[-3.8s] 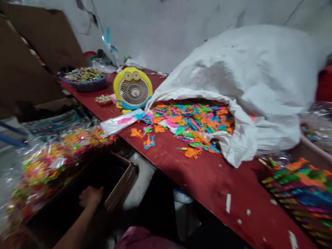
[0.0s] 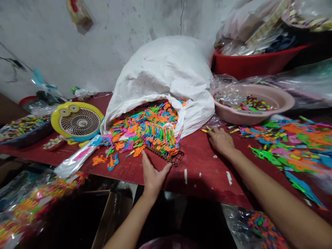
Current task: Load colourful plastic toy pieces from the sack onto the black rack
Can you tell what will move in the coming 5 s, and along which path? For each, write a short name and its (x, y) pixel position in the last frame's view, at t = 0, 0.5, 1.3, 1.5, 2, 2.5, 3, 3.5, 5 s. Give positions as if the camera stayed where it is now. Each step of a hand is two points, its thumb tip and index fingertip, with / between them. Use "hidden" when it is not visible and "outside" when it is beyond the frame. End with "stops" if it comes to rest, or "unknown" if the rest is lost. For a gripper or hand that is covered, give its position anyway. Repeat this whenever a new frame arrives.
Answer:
black rack loaded with colourful toys: (163, 144) (163, 145) (170, 154) (172, 154) (172, 153) (168, 154) (164, 152) (164, 149) (165, 141)
orange and green toy gun: (213, 129) (217, 155) (210, 158) (206, 179) (179, 179) (174, 180) (164, 179) (162, 170) (161, 160)
left hand: (169, 163)/(144, 150) (168, 161)/(153, 148) (169, 170)/(171, 159) (169, 171)/(170, 158) (158, 174)/(155, 156) (156, 176)/(148, 158) (164, 177)/(165, 172) (159, 175)/(160, 170) (161, 158)/(162, 150)
right hand: (210, 136)/(207, 134) (210, 145)/(204, 145) (204, 165)/(203, 162) (193, 179)/(192, 174) (176, 176)/(178, 175) (174, 177)/(177, 178) (171, 178)/(172, 179) (166, 174)/(165, 172) (168, 165)/(167, 159)

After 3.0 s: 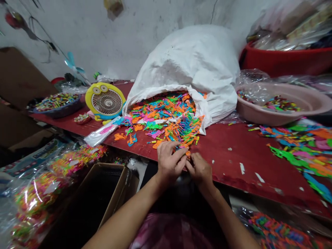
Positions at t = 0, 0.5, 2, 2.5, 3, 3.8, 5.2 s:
black rack loaded with colourful toys: (184, 135) (185, 133) (185, 126) (186, 126) (185, 126) (186, 127) (187, 135)
orange and green toy gun: (187, 153) (186, 146) (184, 139) hidden hidden hidden hidden
green and orange toy gun: hidden hidden hidden hidden (274, 170) (209, 140) (209, 140)
orange and green toy gun: hidden hidden hidden hidden (274, 170) (209, 137) (209, 137)
left hand: (185, 153)/(187, 149) (181, 151)/(182, 146) (181, 139)/(183, 132) (186, 135)/(181, 133) (183, 133)/(181, 138) (184, 134)/(181, 135) (170, 149)/(171, 148)
right hand: (186, 159)/(187, 161) (182, 155)/(181, 154) (187, 147)/(185, 143) unknown

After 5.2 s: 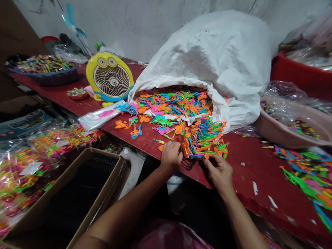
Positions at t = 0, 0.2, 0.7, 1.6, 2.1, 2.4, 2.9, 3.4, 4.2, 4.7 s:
black rack loaded with colourful toys: (202, 140) (203, 141) (208, 144) (214, 138) (214, 140) (217, 140) (215, 138) (218, 138) (204, 137) (203, 137)
left hand: (180, 152)/(181, 151) (182, 154)/(182, 155) (185, 157)/(186, 157) (226, 165)/(218, 156) (213, 153)/(208, 154) (219, 157)/(212, 155) (212, 152)/(208, 156) (211, 150)/(208, 153) (195, 160)/(190, 154) (186, 157)/(188, 152)
right hand: (204, 158)/(204, 158) (206, 159)/(207, 160) (209, 162)/(210, 159) (209, 161)/(209, 164) (206, 163)/(203, 159) (206, 160)/(203, 159) (204, 159)/(200, 158) (205, 159)/(202, 157) (209, 157)/(210, 158) (210, 158)/(208, 161)

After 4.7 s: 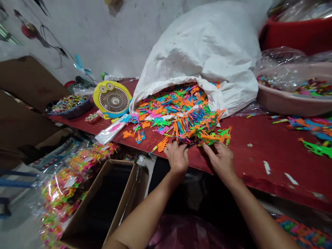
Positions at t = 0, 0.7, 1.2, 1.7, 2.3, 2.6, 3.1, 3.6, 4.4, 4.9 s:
black rack loaded with colourful toys: (196, 127) (199, 132) (195, 128) (193, 128) (197, 132) (196, 131) (206, 135) (215, 135) stops
blue and pink toy gun: hidden (179, 142) (177, 140) (180, 142) (196, 157) (199, 150) (229, 154) (231, 159) (215, 149) (211, 150)
left hand: (187, 150)/(188, 145) (187, 148)/(183, 148) (187, 147)/(185, 146) (186, 151)/(184, 152) (194, 154)/(192, 157) (192, 159)/(187, 149) (199, 165)/(197, 158) (212, 171)/(210, 167) (210, 170)/(210, 168) (208, 171)/(210, 164)
right hand: (205, 145)/(205, 148) (247, 137)/(256, 129) (189, 136)/(184, 131) (188, 136)/(184, 131) (199, 157)/(201, 148) (202, 156)/(202, 152) (217, 158)/(219, 158) (224, 162)/(222, 159) (213, 154)/(217, 154) (213, 155)/(217, 154)

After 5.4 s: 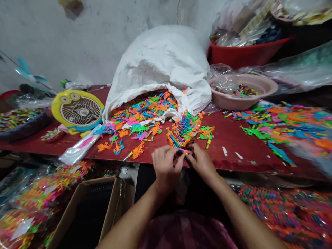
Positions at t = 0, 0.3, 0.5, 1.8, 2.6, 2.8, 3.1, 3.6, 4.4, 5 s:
black rack loaded with colourful toys: (186, 130) (189, 128) (189, 127) (185, 132) (182, 129) (183, 128) (182, 126) (180, 128) (180, 127) (177, 129)
green and orange toy gun: (206, 134) (206, 134) (206, 134) (206, 134) (206, 134) (206, 134) (206, 134) (203, 136) (206, 140) (190, 142)
blue and pink toy gun: (182, 150) (188, 144) (189, 143) hidden hidden hidden hidden hidden hidden hidden
left hand: (183, 155)/(178, 150) (187, 144)/(187, 143) (187, 143)/(187, 141) (183, 162)/(184, 158) (185, 151)/(177, 139) (187, 145)/(183, 137) (186, 143)/(184, 140) (183, 143)/(180, 134) (187, 138)/(182, 135) (173, 135)/(174, 133)
right hand: (187, 153)/(187, 149) (190, 149)/(189, 151) (192, 148)/(190, 149) (190, 145)/(192, 150) (189, 146)/(190, 144) (188, 146)/(189, 143) (187, 147)/(188, 144) (208, 142)/(210, 139) (199, 146)/(198, 142) (185, 146)/(185, 148)

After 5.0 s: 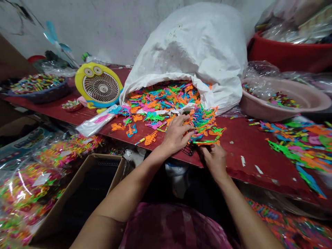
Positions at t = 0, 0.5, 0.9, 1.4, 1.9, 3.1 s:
black rack loaded with colourful toys: (200, 126) (197, 123) (197, 122) (202, 122) (203, 118) (199, 119)
green and orange toy gun: (207, 143) (198, 144) (196, 141) hidden hidden hidden
left hand: (193, 132)/(195, 130) (192, 130)/(194, 131) (200, 141)/(197, 138) (195, 132)/(192, 133) (199, 129)/(195, 129) (196, 131)/(193, 131)
right hand: (202, 145)/(200, 148) (199, 146)/(197, 146) (195, 144)/(195, 143) (207, 135)/(204, 128) (204, 131)/(193, 122) (192, 138)/(191, 140)

